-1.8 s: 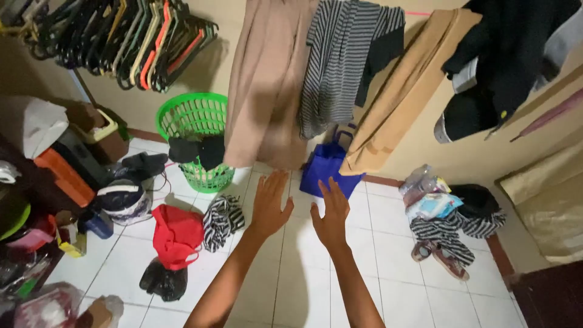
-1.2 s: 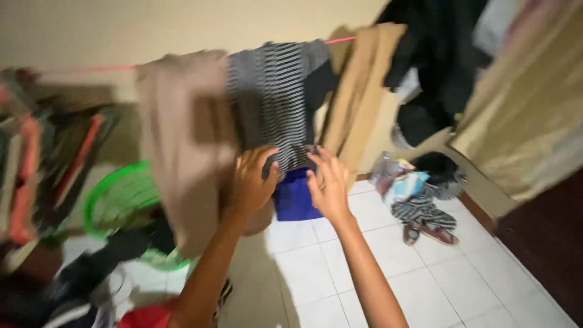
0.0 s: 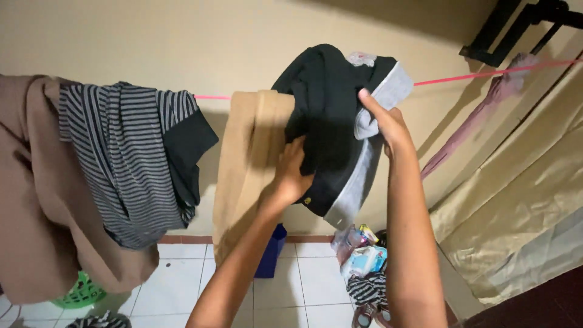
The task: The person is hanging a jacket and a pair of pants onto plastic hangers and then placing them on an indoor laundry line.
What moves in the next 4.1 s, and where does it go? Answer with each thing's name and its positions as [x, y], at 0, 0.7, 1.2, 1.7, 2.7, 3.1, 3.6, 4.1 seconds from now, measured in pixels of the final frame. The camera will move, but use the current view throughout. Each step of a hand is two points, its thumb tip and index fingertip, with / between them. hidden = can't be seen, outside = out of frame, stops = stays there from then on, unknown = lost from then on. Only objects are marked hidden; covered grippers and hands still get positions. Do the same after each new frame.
black jacket with gray trim: [339, 128] [348, 121] [334, 154] [360, 248] outside outside outside outside
left hand: [311, 175]/[309, 140] [307, 113]/[319, 121] [324, 165]/[327, 157] [345, 243]/[346, 237] [403, 210]/[413, 215] [325, 187]/[308, 179] [171, 208]/[170, 192] outside
right hand: [349, 86]/[370, 100] [380, 143]/[389, 141] [457, 150]/[436, 134] [508, 204]/[513, 205] outside [442, 311]/[445, 316] [264, 196]/[260, 190] outside

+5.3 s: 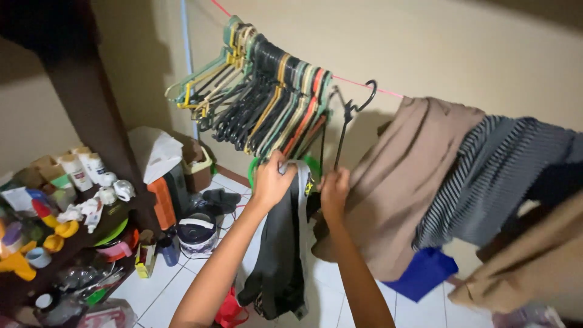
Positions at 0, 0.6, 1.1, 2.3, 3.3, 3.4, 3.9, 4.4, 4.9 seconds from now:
black jacket with gray trim: [281, 241] [279, 300] outside outside outside outside outside outside outside
black plastic hanger: [344, 123] [413, 186] outside outside outside outside outside outside outside
left hand: [292, 167]/[283, 166] [361, 220]/[367, 218] [491, 310]/[488, 302] outside outside outside outside outside outside
right hand: [334, 172]/[330, 175] [358, 238]/[382, 242] outside outside outside outside outside outside outside

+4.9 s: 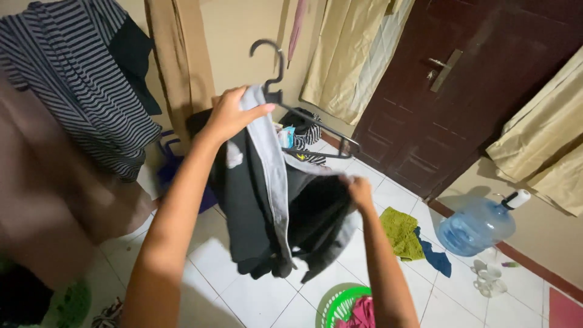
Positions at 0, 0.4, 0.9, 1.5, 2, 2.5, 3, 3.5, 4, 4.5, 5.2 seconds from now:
black jacket with gray trim: [278, 196] [302, 196] [322, 185] [339, 147] [340, 142] [356, 114] [362, 98] [353, 86] [326, 44] [301, 2] outside
black plastic hanger: [282, 114] [294, 141] [321, 122] [368, 88] [371, 73] [380, 43] [386, 33] [377, 13] outside outside outside
left hand: [275, 105]/[257, 98] [280, 138]/[262, 139] [313, 125]/[298, 141] [361, 91]/[345, 98] [357, 62]/[354, 62] [363, 69]/[364, 56] [362, 37]/[347, 38] [358, 16]/[342, 22] outside outside outside
right hand: [344, 178]/[344, 185] [363, 126]/[373, 137] [393, 102]/[401, 118] [394, 119]/[391, 123] [387, 99]/[396, 106] [396, 66]/[407, 73] [415, 55]/[420, 56] [399, 32]/[404, 36] outside outside outside

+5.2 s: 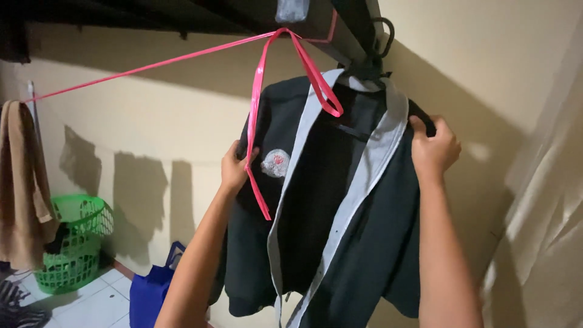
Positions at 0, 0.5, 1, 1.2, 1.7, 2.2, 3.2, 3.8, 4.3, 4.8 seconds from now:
black jacket with gray trim: [323, 200] [318, 211] [328, 209] [326, 208] [277, 262] stops
black plastic hanger: [366, 75] [353, 84] [356, 87] [354, 91] hidden hidden hidden hidden hidden hidden
tan towel: [16, 218] [16, 218] [16, 218] [16, 218] [16, 218] [16, 218] [101, 179] [74, 192] [85, 180] [120, 177]
left hand: [259, 147]/[251, 146] [253, 155]/[247, 154] [259, 161]/[250, 158] [265, 165]/[249, 140] [264, 208]/[263, 181] [68, 284]/[50, 255] [84, 143]/[85, 137] [73, 124]/[108, 145] [72, 119]/[120, 135] [108, 131]/[111, 129]
right hand: [417, 115]/[425, 125] [400, 123]/[411, 130] [401, 125]/[407, 125] [398, 133]/[414, 112] [331, 194]/[348, 168] [150, 248]/[159, 224] [119, 149]/[122, 149] [99, 139]/[120, 144] [117, 129]/[116, 131] [160, 109]/[162, 111]

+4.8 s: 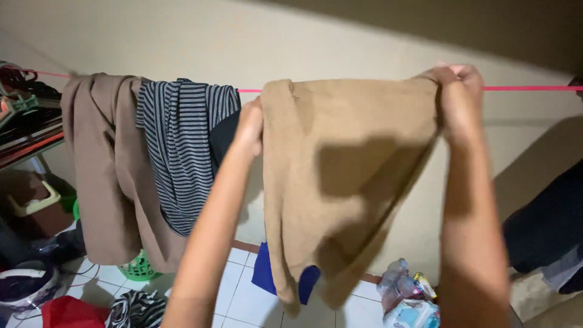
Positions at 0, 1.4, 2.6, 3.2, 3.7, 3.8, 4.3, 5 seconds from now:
tan towel: [342, 173] [446, 193] [454, 186] outside stops
green plastic hanger: hidden hidden hidden hidden hidden hidden [9, 132] [87, 123]
left hand: [268, 101]/[268, 97] [315, 35]/[311, 12] [280, 50]/[287, 77] [435, 91]/[442, 55] [285, 179]/[279, 148] [242, 199]/[232, 169] [49, 223]/[23, 192] [60, 182]/[60, 177]
right hand: [437, 72]/[442, 76] outside outside outside [399, 135]/[404, 114] [339, 150]/[344, 133] [104, 169]/[92, 154] [80, 164]/[98, 162]

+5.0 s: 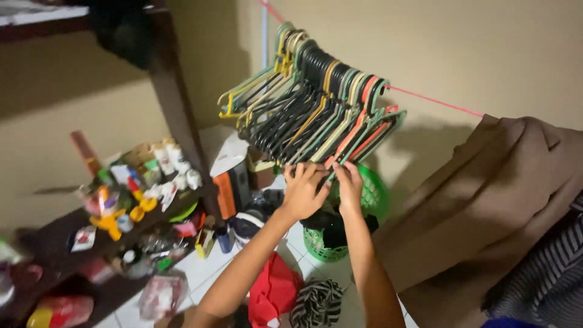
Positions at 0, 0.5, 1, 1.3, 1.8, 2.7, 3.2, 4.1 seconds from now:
green plastic hanger: [366, 132] [367, 133] [386, 137] [373, 143] [362, 152] [362, 152] [362, 152] hidden
black plastic hanger: hidden hidden [375, 107] [377, 125] [362, 163] outside outside outside
gray and black striped shirt: [542, 273] [542, 273] [542, 273] [542, 273] [542, 273] [542, 273] outside outside
left hand: [330, 184]/[326, 176] [345, 173]/[335, 174] [347, 165]/[342, 156] [347, 176]/[342, 165] [341, 225]/[338, 222] [488, 305]/[483, 294] outside outside
right hand: [336, 164]/[343, 162] [359, 172]/[357, 174] [372, 177]/[380, 172] [374, 155]/[382, 153] [344, 192]/[350, 195] outside outside outside

